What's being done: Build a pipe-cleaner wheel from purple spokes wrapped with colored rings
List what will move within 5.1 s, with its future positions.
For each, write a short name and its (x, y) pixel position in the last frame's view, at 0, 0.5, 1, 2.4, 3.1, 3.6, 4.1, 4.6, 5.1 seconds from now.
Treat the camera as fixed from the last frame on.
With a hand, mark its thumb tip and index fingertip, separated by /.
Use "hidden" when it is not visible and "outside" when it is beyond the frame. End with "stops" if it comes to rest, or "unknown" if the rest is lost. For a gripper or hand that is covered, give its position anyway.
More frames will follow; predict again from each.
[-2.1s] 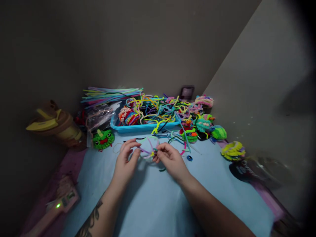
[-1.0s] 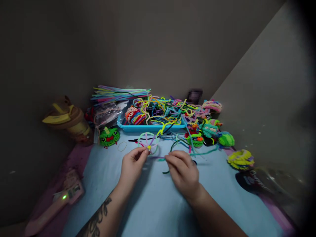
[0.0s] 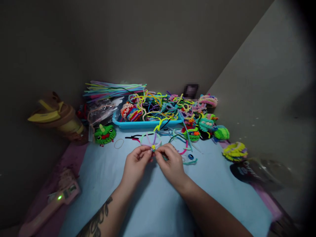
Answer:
purple-spoked pipe-cleaner wheel: (153, 146) (152, 146) (153, 147) (154, 148) (154, 147) (154, 147) (156, 147) (160, 144) (161, 143)
teal pipe cleaner: (187, 164) (185, 164) (186, 164) (170, 180) (182, 175) (191, 171) (195, 175) (200, 180) (157, 152)
right hand: (158, 152)/(156, 156) (157, 151)/(155, 155) (156, 152)/(156, 156) (154, 152)/(157, 157) (157, 152)/(155, 151) (158, 152)/(154, 151) (158, 149)/(159, 150) (163, 149)/(163, 149) (163, 146)/(164, 148)

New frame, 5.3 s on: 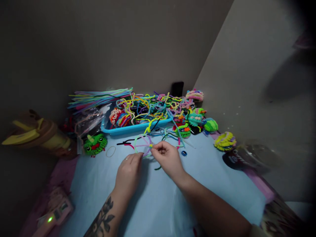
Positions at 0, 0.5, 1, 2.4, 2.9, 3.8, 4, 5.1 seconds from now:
purple-spoked pipe-cleaner wheel: (150, 146) (150, 145) (150, 146) (142, 152) (140, 153) (143, 155) (137, 149) (125, 157)
teal pipe cleaner: (147, 156) (146, 156) (146, 157) (176, 160) (171, 156) (157, 156) (153, 153) (148, 156)
left hand: (140, 160)/(143, 155) (138, 157)/(142, 152) (138, 158)/(141, 151) (142, 156)/(143, 160) (141, 154)/(141, 160) (143, 159)/(144, 155) (136, 153)/(136, 150) (125, 161)/(123, 157)
right hand: (152, 150)/(153, 152) (152, 150)/(153, 151) (152, 150)/(153, 152) (146, 159)/(141, 157) (147, 154)/(144, 157) (149, 155)/(149, 157) (151, 154)/(150, 153) (157, 152)/(152, 152)

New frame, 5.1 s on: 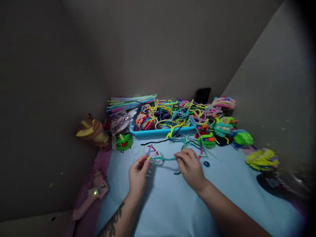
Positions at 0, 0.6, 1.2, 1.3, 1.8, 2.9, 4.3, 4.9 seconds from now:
purple-spoked pipe-cleaner wheel: (150, 156) (149, 144) (157, 123) (157, 122) (157, 123) (150, 119) (155, 121) (156, 120)
teal pipe cleaner: (170, 159) (175, 155) (170, 121) (172, 124) (169, 128) (158, 117) (156, 116) (162, 116)
left hand: (149, 160)/(148, 156) (150, 149)/(148, 145) (157, 126)/(156, 123) (158, 126)/(156, 122) (156, 127)/(154, 123) (151, 122)/(146, 119) (156, 124)/(154, 121) (157, 125)/(155, 121)
right hand: (179, 157)/(175, 156) (183, 158)/(180, 159) (168, 118)/(171, 117) (165, 121)/(168, 120) (159, 127)/(160, 125) (156, 131)/(152, 130) (164, 121)/(160, 121) (164, 124)/(159, 124)

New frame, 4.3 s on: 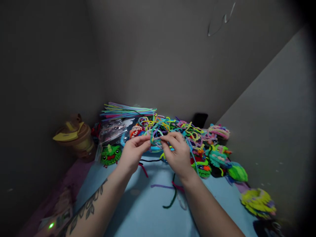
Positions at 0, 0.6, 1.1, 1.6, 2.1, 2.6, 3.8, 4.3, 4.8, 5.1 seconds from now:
teal pipe cleaner: (156, 132) (162, 135) (161, 133) (156, 132) (150, 133) (171, 129) (158, 129) (159, 131) stops
left hand: (154, 142)/(152, 138) (155, 143)/(153, 138) (154, 142)/(152, 138) (154, 143)/(152, 138) (151, 142)/(152, 139) (148, 140)/(148, 138) (152, 144)/(154, 142) (153, 144)/(152, 138) (153, 145)/(153, 147) (155, 144)/(153, 148)
right hand: (164, 141)/(159, 140) (162, 144)/(157, 143) (160, 144)/(155, 145) (155, 144)/(154, 144) (156, 147)/(154, 151) (170, 145)/(170, 150) (155, 143)/(158, 145) (158, 141)/(161, 148) stops

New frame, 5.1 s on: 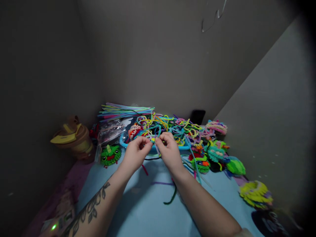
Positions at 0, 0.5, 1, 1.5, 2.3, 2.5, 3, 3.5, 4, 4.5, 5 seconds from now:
purple-spoked pipe-cleaner wheel: (153, 140) (153, 140) (152, 140) (151, 139) (153, 135) (152, 136) (152, 138) (151, 137) (148, 138) stops
teal pipe cleaner: (158, 128) (158, 128) (155, 124) (155, 128) (158, 121) (158, 123) (157, 126) (163, 133) (170, 133) (163, 137) (159, 145)
left hand: (153, 143)/(151, 147) (154, 143)/(152, 145) (152, 141)/(152, 145) (152, 142)/(152, 147) (148, 140)/(146, 134) (150, 140)/(149, 133) (152, 142)/(150, 139) (151, 142)/(149, 138) (148, 141)/(145, 138) stops
right hand: (157, 138)/(159, 145) (157, 138)/(160, 145) (156, 141)/(157, 145) (157, 140)/(158, 143) (157, 136)/(160, 143) (156, 137)/(159, 145) (156, 138)/(156, 143) (167, 136)/(161, 129) (179, 132)/(174, 128) (172, 142)/(165, 140) (167, 143)/(158, 143)

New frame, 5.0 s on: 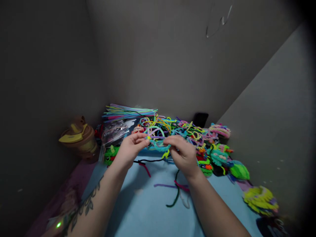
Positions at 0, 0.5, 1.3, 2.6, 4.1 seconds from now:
teal pipe cleaner: (163, 147) (168, 148) (160, 138) (153, 144) (159, 142)
right hand: (172, 145)/(162, 145) (161, 145)/(160, 138) (158, 146)/(152, 141) (159, 146)/(154, 145) (160, 144)/(155, 146)

